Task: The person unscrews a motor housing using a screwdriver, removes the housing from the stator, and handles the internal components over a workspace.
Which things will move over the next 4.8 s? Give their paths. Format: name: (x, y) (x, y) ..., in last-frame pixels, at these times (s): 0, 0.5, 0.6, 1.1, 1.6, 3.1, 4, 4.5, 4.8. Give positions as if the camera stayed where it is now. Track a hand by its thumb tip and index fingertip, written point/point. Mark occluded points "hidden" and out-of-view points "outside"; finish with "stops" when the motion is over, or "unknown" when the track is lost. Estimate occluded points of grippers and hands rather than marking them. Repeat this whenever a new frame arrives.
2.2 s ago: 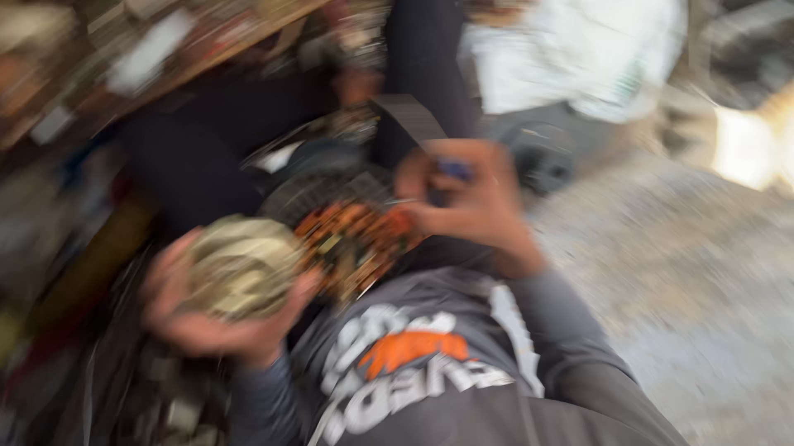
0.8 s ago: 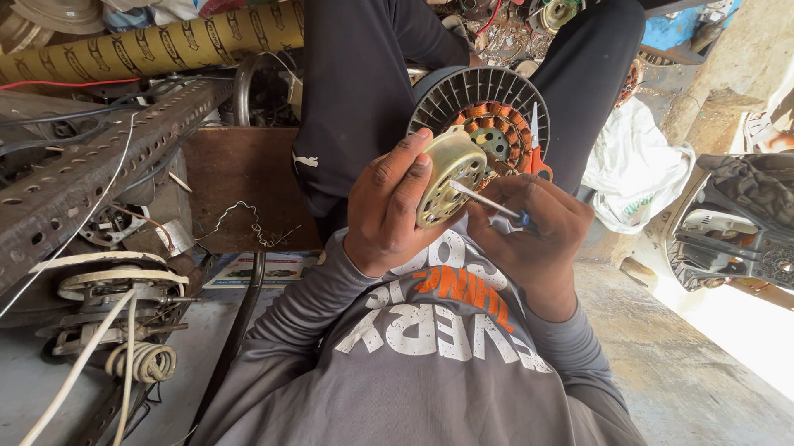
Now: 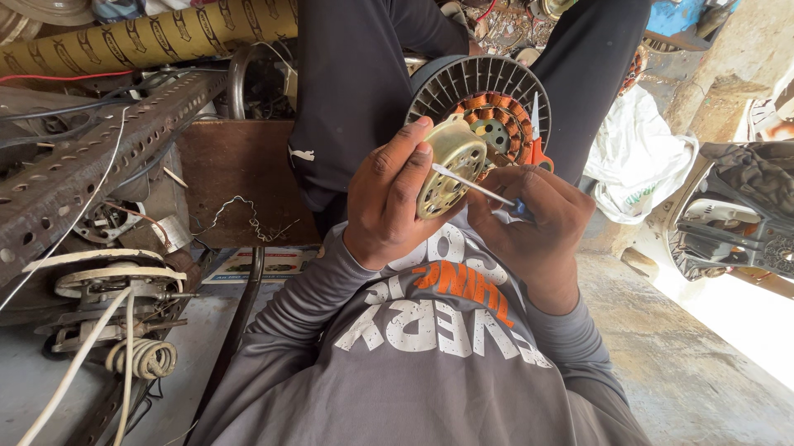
round brass-colored motor housing: (450, 170) (443, 155) (431, 141) (397, 126) (397, 132) (421, 153) (438, 162) stops
blue-handled screwdriver: (489, 195) (543, 186) (595, 181) (508, 204) (462, 170) (590, 171) (576, 177) (554, 194) (538, 208)
left hand: (472, 189)/(427, 143) (470, 181)/(415, 126) (459, 165)/(398, 110) (435, 154)/(377, 93) (434, 160)/(377, 100) (457, 181)/(398, 117) (472, 188)/(409, 141) (470, 183)/(411, 137) (469, 182)/(412, 134)
right hand: (469, 187)/(501, 203) (579, 214)/(563, 229) (612, 204)/(585, 224) (496, 187)/(506, 186) (473, 171)/(478, 163) (488, 200)/(524, 209) (478, 186)/(513, 201) (478, 178)/(500, 203) (475, 176)/(487, 194)

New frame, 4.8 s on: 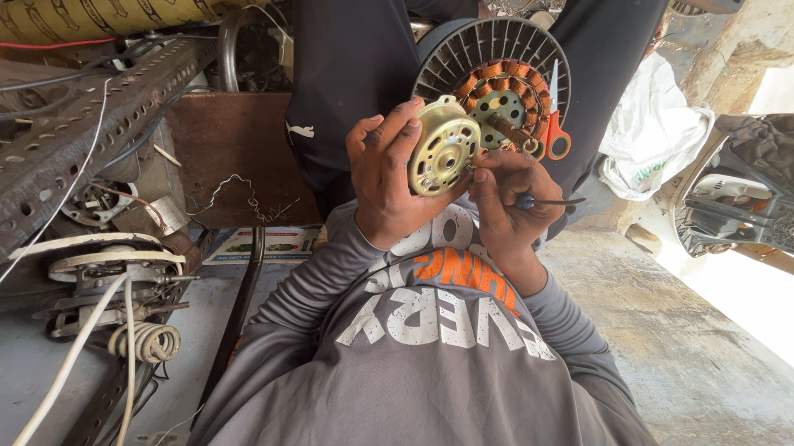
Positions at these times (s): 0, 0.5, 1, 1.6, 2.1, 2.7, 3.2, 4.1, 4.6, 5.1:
round brass-colored motor housing: (443, 147) (439, 147) (434, 145) (429, 143) (428, 146) (369, 100) (364, 102) (368, 104) (393, 160) (409, 195)
blue-handled screwdriver: (548, 202) (552, 193) (531, 202) (550, 211) (534, 212) (579, 164) (470, 161) (484, 175) stops
left hand: (477, 173)/(418, 122) (476, 170)/(413, 119) (467, 169)/(407, 112) (461, 164)/(401, 116) (462, 169)/(401, 120) (396, 135)/(357, 63) (375, 138)/(348, 70) (379, 147)/(370, 63) (371, 199)/(418, 137) (410, 236)/(423, 159)
right hand: (482, 166)/(495, 185) (483, 169)/(504, 197) (527, 201)/(536, 195) (557, 222)/(572, 210) (548, 221)/(562, 210) (583, 200)/(588, 171) (480, 203)/(481, 179) (493, 177)/(491, 172) stops

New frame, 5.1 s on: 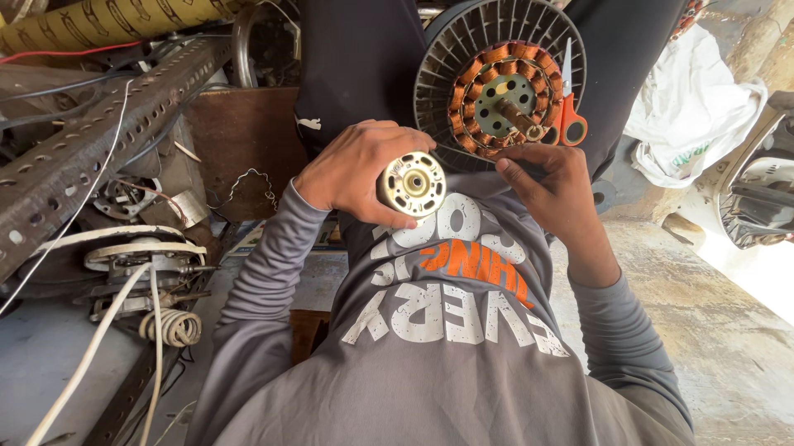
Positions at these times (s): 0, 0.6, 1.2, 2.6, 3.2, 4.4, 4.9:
round brass-colored motor housing: (412, 185) (415, 186) (414, 184) (416, 177) (463, 217) (493, 153) (494, 150)
blue-handled screwdriver: (491, 160) (481, 157) (491, 157) (493, 165) (556, 189) (534, 191) (524, 180)
left hand: (414, 226)/(426, 147) (415, 229)/(428, 150) (412, 225)/(426, 152) (415, 221)/(433, 143) (457, 276)/(488, 173) (516, 177)/(476, 120) (512, 172)/(479, 133)
right hand: (501, 161)/(500, 158) (496, 158)/(498, 167) (509, 160)/(508, 154) (511, 176)/(505, 169) (534, 182)/(552, 186) (521, 187)/(537, 166) (512, 177)/(528, 156)

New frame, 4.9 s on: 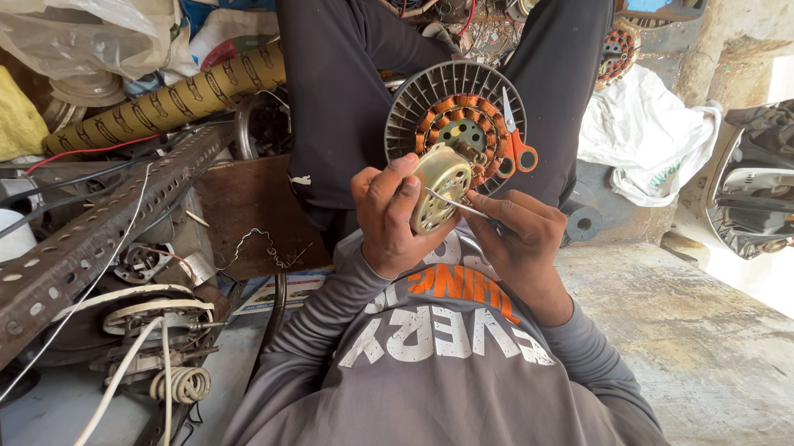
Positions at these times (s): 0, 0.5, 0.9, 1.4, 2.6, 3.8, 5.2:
blue-handled screwdriver: (473, 211) (471, 205) (466, 202) (467, 201) (463, 197) (463, 194) (464, 172)
left hand: (464, 205)/(416, 179) (460, 204)/(420, 182) (462, 203)/(423, 184) (460, 204)/(422, 180) (456, 190)/(424, 180) (459, 186)/(426, 172) (455, 189)/(406, 165)

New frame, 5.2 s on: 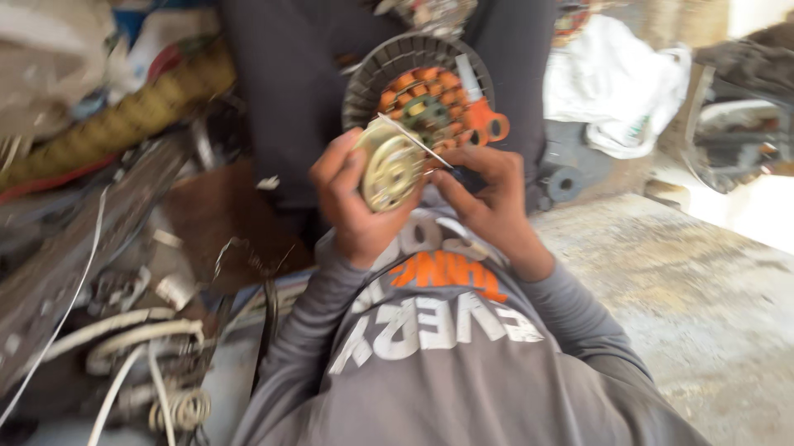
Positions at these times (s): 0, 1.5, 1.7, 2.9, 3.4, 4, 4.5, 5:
round brass-colored motor housing: (391, 167) (407, 171) (374, 159) (339, 160) (380, 186) (373, 191) (377, 190) (384, 193)
blue-handled screwdriver: (426, 150) (453, 147) (500, 125) (436, 193) (435, 178) (428, 181) (437, 174) (456, 175)
left hand: (419, 169)/(362, 151) (441, 183)/(389, 144) (413, 181)/(348, 141) (378, 174)/(311, 134) (417, 210)/(356, 154) (412, 213)/(347, 159) (416, 207)/(346, 165) (418, 200)/(357, 177)
right hand: (436, 175)/(435, 163) (451, 182)/(446, 178) (491, 163)/(499, 152) (443, 215)/(445, 206) (426, 215)/(426, 203) (420, 210)/(416, 204) (421, 205)/(419, 197) (436, 202)/(439, 187)

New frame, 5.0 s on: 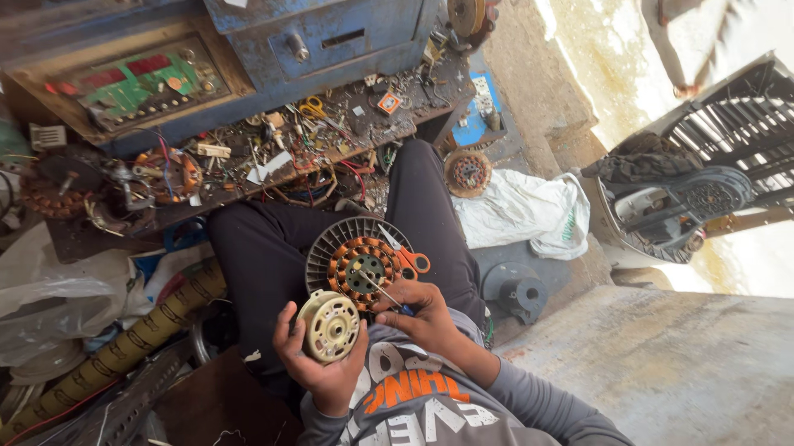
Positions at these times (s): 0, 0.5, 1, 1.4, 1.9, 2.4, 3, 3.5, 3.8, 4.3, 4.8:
round brass-colored motor housing: (329, 327) (330, 311) (330, 311) (331, 309) (337, 304) stops
blue-handled screwdriver: (387, 295) (369, 276) (375, 291) (378, 290) (373, 288) (368, 292) (371, 295) (366, 290) (363, 288) (364, 291) (357, 274)
left hand: (362, 324)/(301, 320) (354, 305)/(305, 308) (364, 308)/(299, 308) (362, 308)/(301, 309) (359, 305)/(317, 309) (357, 303)/(320, 308) (357, 302)/(321, 307) (359, 301)/(321, 305) (363, 302)/(323, 305) (365, 302)/(321, 302) (360, 300)/(311, 298)
right hand: (378, 321)/(377, 308) (374, 307)/(376, 294) (364, 314)/(364, 301) (361, 311)/(361, 300) (358, 303)/(358, 292) (355, 300)/(358, 289) (355, 300)/(359, 290) (351, 301)/(360, 291) (354, 294)/(360, 290) (352, 294)/(368, 294) (367, 295)/(366, 294)

